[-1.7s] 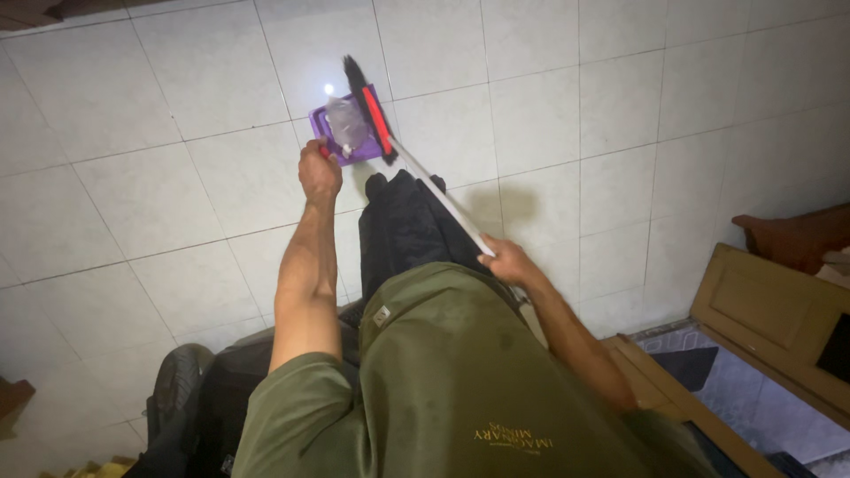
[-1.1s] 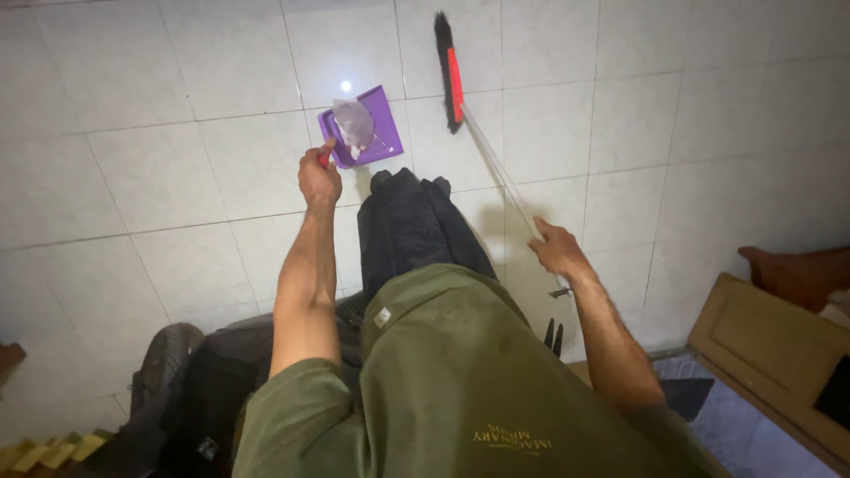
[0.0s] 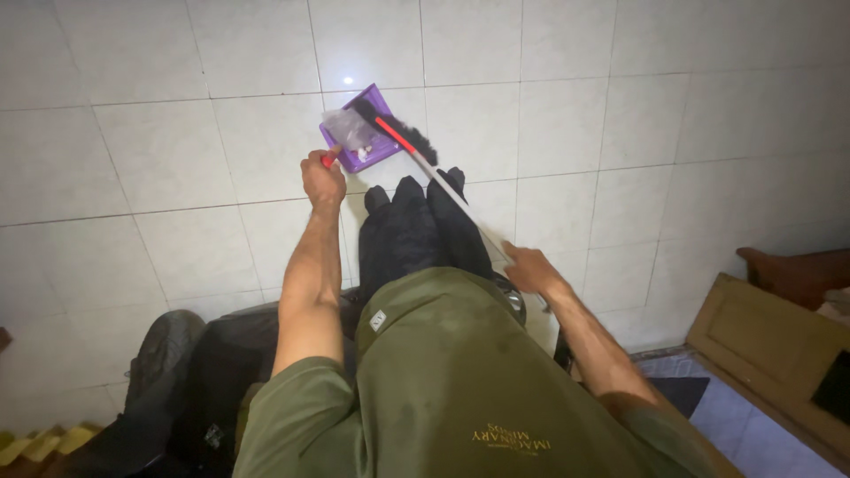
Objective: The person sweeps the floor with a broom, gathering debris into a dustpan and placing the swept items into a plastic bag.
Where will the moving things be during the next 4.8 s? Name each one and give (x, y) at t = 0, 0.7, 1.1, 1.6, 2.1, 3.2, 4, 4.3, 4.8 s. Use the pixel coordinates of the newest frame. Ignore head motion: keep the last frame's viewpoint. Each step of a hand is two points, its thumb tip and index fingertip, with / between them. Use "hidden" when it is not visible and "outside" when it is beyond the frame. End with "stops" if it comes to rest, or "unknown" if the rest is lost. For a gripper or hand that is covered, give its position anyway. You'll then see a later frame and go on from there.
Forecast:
red and black broom with gray handle: (402, 141) (398, 32) (389, 74) (463, 113) (450, 124) (425, 109) (417, 116) (395, 161) (440, 68)
purple long-handled dustpan: (360, 131) (357, 142) (350, 149) (354, 130) (364, 91) (348, 70) (343, 69) (338, 64) (346, 67)
clear plastic bag: (348, 127) (348, 135) (337, 141) (338, 126) (346, 90) (327, 74) (323, 81) (316, 72) (329, 79)
left hand: (334, 165)/(327, 155) (320, 188)/(311, 179) (304, 208)/(295, 199) (300, 203)/(288, 196) (289, 185)/(277, 180) (272, 181)/(261, 176) (266, 191)/(255, 186) (268, 185)/(256, 179) (265, 183)/(254, 178)
right hand: (507, 268)/(504, 239) (494, 162)/(484, 140) (496, 168)/(483, 150) (566, 250)/(561, 222) (566, 270)/(558, 246) (536, 245)/(532, 220) (536, 232)/(524, 207) (509, 236)/(502, 216) (499, 202)/(502, 184)

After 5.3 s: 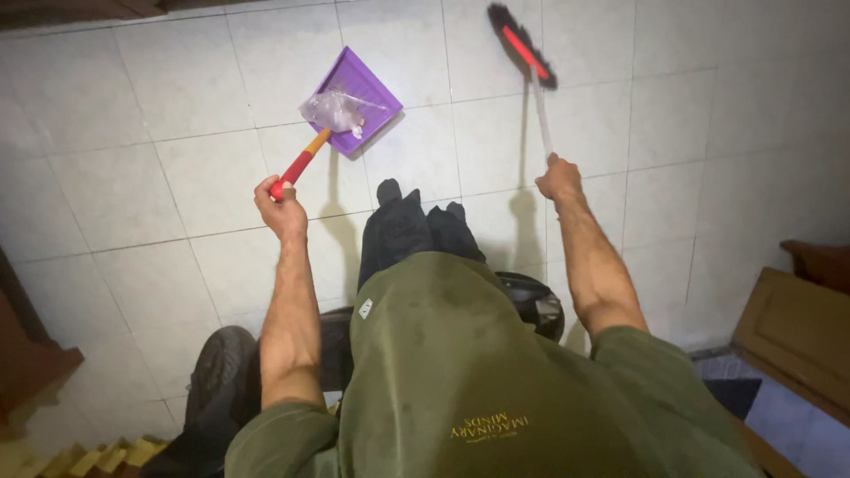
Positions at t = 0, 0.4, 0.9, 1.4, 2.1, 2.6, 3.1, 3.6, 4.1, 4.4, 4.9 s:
red and black broom with gray handle: (529, 57) (433, 109) (492, 90) (421, 144) (451, 122) (352, 170) (420, 94) (367, 133) (398, 114) (474, 95) (376, 135)
purple long-handled dustpan: (351, 105) (352, 126) (335, 150) (330, 159) (332, 156) (313, 159) (314, 150) (302, 152) (305, 145) (305, 153) (288, 171)
clear plastic bag: (332, 110) (333, 125) (320, 146) (318, 156) (329, 150) (309, 152) (305, 142) (297, 139) (278, 141) (289, 145) (281, 143)
left hand: (286, 184)/(274, 177) (297, 179)/(287, 171) (301, 186)/(297, 174) (305, 179)/(297, 169) (304, 179)/(299, 169) (297, 177)/(287, 169) (285, 180)/(278, 172) (275, 187)/(269, 179) (273, 196)/(262, 189) (272, 201)/(265, 193) (262, 215)/(255, 205)
right hand: (541, 179)/(553, 165) (490, 243)/(493, 216) (512, 241)/(524, 216) (465, 265)/(464, 237) (495, 261)/(501, 236) (441, 283)/(441, 257) (488, 238)/(492, 210) (442, 243)/(443, 219) (489, 276)/(495, 245) (520, 233)/(532, 209) (454, 250)/(458, 229)

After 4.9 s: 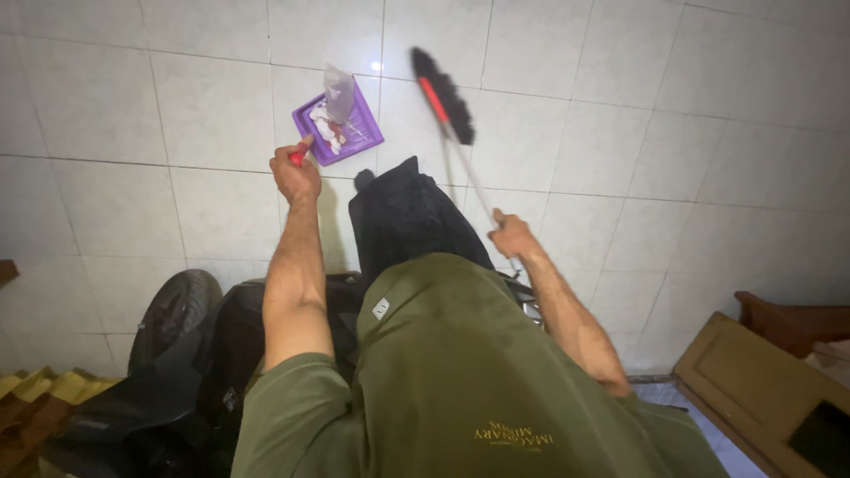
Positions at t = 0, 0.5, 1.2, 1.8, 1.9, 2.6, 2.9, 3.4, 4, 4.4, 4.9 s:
red and black broom with gray handle: (437, 106) (394, 120) (376, 128) (462, 103) (481, 103) (398, 134) (458, 123) (496, 137) (450, 126) (517, 138) (482, 126)
purple long-handled dustpan: (339, 125) (344, 139) (312, 142) (333, 132) (336, 132) (356, 135) (364, 133) (381, 139) (384, 142) (393, 143) (382, 123)
clear plastic bag: (339, 94) (331, 130) (305, 122) (328, 118) (339, 118) (360, 125) (367, 129) (385, 136) (394, 137) (415, 137) (406, 119)
left hand: (302, 163)/(298, 152) (305, 180)/(298, 174) (289, 186)/(277, 181) (298, 182)/(286, 177) (298, 181)/(287, 175) (317, 171)/(308, 163) (320, 169)/(316, 160) (336, 169)/(331, 162) (338, 165)/(331, 160) (339, 163)/(331, 157) (337, 152)/(329, 147)
right hand: (492, 235)/(496, 217) (493, 278)/(494, 247) (470, 243)/(458, 219) (520, 273)/(528, 246) (517, 263)/(529, 235) (473, 290)/(479, 260) (492, 289)/(505, 262) (490, 250)/(494, 237) (467, 285)/(481, 261) (499, 272)/(502, 247) (482, 255)/(492, 233)

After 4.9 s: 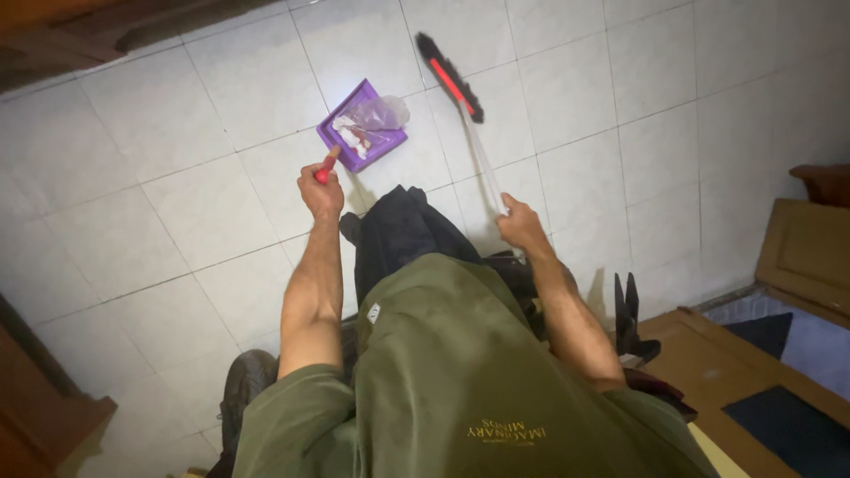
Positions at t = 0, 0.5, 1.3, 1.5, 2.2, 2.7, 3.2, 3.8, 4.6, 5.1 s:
red and black broom with gray handle: (457, 92) (376, 124) (413, 62) (413, 46) (427, 34) (402, 22) outside outside outside outside
purple long-handled dustpan: (361, 127) (342, 134) (346, 106) (341, 94) (321, 31) outside outside outside outside outside
clear plastic bag: (382, 114) (348, 127) (366, 98) (364, 88) (358, 51) (343, 36) (326, 17) (322, 19) (342, 11) (342, 11)
left hand: (330, 172)/(321, 170) (326, 162)/(317, 158) (311, 145)/(298, 139) (307, 138)/(296, 132) (295, 80)/(286, 70) (294, 36)/(290, 17) outside outside outside outside
right hand: (502, 218)/(506, 194) (447, 235)/(449, 217) (494, 214)/(478, 195) (491, 197)/(474, 182) (510, 87)/(481, 85) (489, 18)/(491, 8) outside outside outside outside

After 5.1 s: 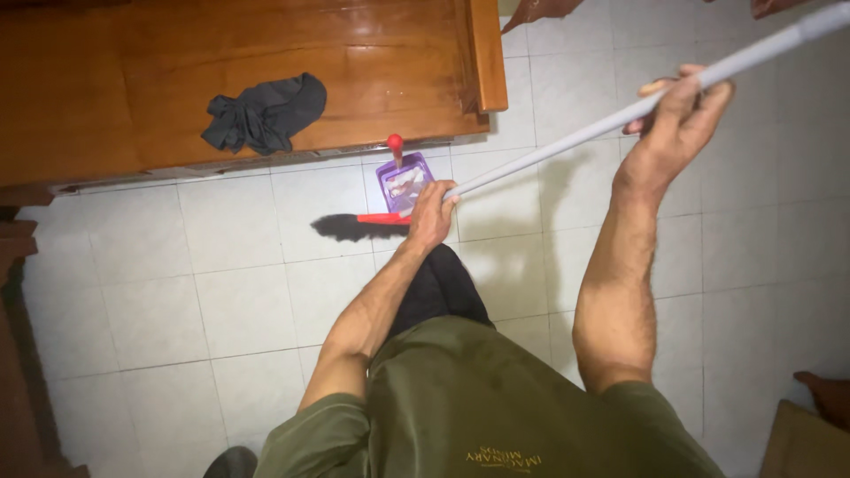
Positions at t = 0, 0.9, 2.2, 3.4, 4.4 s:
red and black broom with gray handle: (396, 219) (478, 221) (503, 204) (510, 193) (530, 196)
clear plastic bag: (418, 206) (418, 206) (418, 206) (418, 206) (444, 192)
left hand: (457, 198)/(454, 186) (568, 243)/(571, 217) (471, 234)/(458, 223) (466, 239)/(463, 235) (429, 221)/(425, 219)
right hand: (680, 81)/(662, 84) (537, 218)/(530, 205) (550, 208)/(545, 204) (552, 197)/(549, 191) (561, 203)/(563, 200)

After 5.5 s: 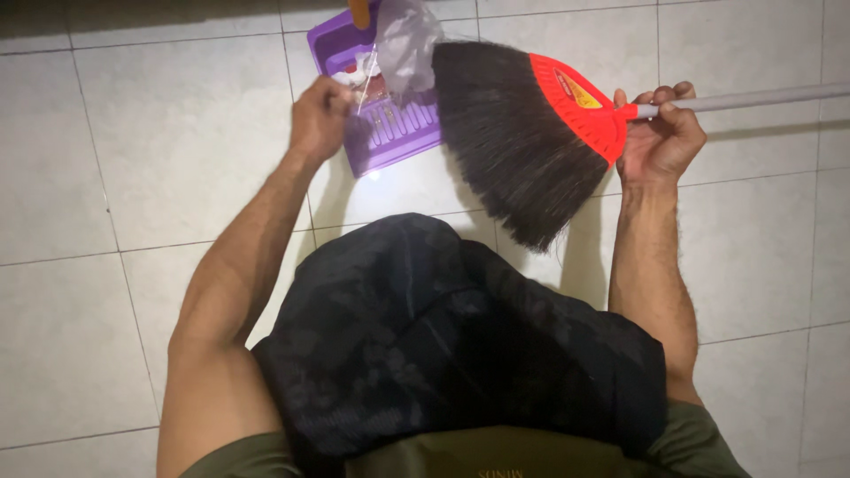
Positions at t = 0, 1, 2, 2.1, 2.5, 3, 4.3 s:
red and black broom with gray handle: (584, 109) (577, 112) (579, 112) (580, 112) (584, 109) (591, 103) (585, 138)
left hand: (351, 95)/(349, 99) (386, 78)/(407, 81) (416, 104)/(414, 93) (428, 105)/(429, 93) (383, 98)/(385, 98) (412, 119)/(408, 89) (396, 116)/(394, 115)
right hand: (666, 109)/(681, 89) (668, 109)/(689, 86) (668, 117)/(693, 95) (670, 119)/(694, 96) (673, 118)/(699, 95) (677, 118)/(705, 92) (647, 164)/(668, 157)

